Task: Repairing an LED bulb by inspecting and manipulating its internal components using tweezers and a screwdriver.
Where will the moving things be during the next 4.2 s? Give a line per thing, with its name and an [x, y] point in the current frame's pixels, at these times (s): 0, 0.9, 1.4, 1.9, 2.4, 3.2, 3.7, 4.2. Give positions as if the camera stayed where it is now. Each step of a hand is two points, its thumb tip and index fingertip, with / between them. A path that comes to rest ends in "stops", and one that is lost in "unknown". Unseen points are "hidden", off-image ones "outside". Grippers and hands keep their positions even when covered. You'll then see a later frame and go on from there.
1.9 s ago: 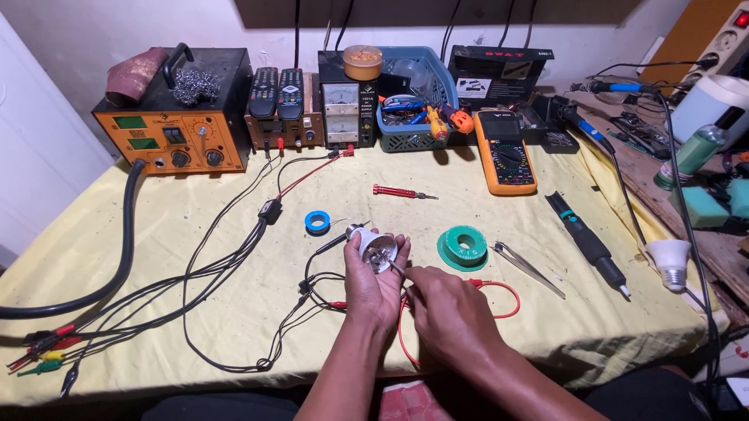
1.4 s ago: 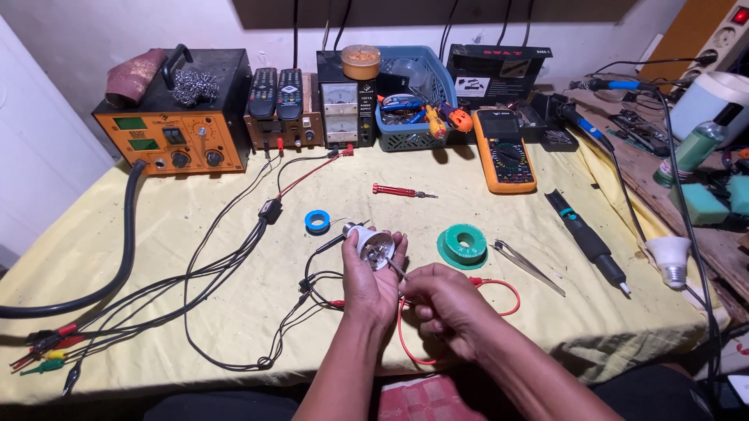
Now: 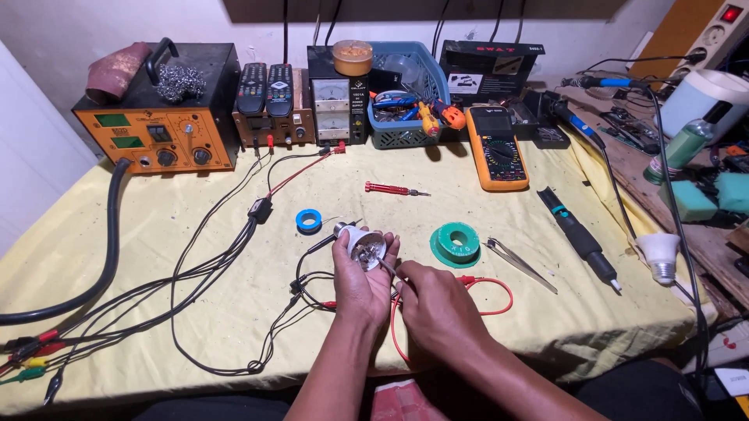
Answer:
opened white LED bulb: [365, 247] [367, 237] [375, 226] [364, 224] [361, 222] [369, 221] [367, 217] [381, 220]
orange-handled screwdriver: [398, 276] [461, 267] [513, 238] [524, 243] [529, 246] [535, 246] [519, 228] [541, 260]
left hand: [344, 232]/[363, 232] [343, 226]/[363, 222] [348, 209]/[373, 217] [331, 214]/[378, 230] [379, 228]/[376, 234] [385, 234]/[378, 232] [383, 231]/[384, 235] [394, 238]/[392, 228]
right hand: [405, 286]/[402, 288] [457, 271]/[442, 265] [520, 252]/[511, 234] [514, 258]/[517, 233] [517, 251]/[521, 232] [530, 252]/[522, 242] [488, 252]/[488, 238] [442, 251]/[462, 214]

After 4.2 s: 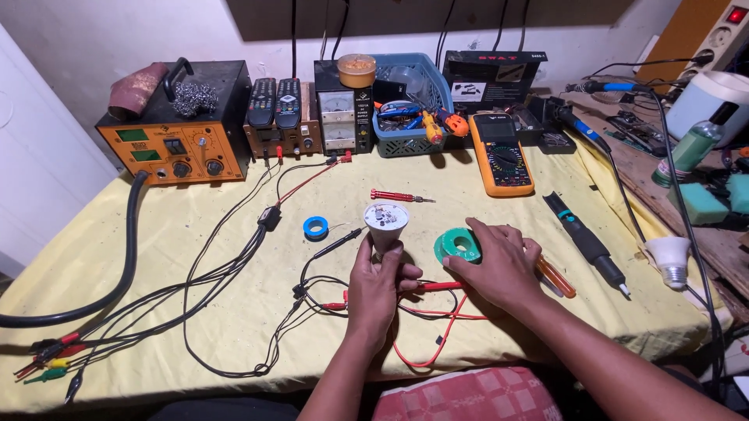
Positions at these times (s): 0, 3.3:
left hand: [397, 245]/[396, 236] [402, 240]/[406, 263]
right hand: [446, 258]/[466, 222] [698, 299]/[677, 310]

